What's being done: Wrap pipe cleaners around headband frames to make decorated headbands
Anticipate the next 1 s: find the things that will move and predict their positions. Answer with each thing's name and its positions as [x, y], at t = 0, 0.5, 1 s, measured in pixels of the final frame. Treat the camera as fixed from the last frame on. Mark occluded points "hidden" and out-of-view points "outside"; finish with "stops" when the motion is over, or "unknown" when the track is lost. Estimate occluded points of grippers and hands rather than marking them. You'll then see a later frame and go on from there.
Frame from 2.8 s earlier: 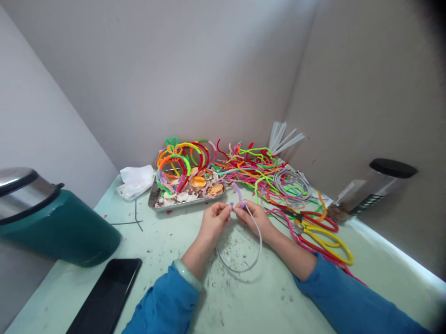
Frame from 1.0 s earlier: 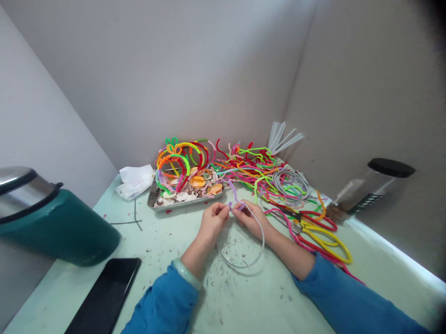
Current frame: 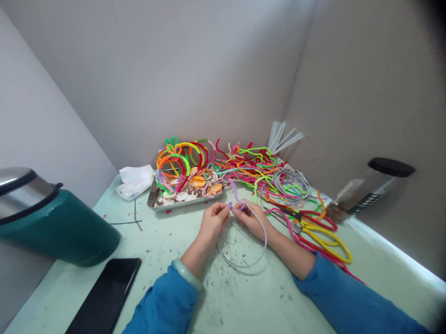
gray headband frame: [260, 259] [251, 255] [256, 257]

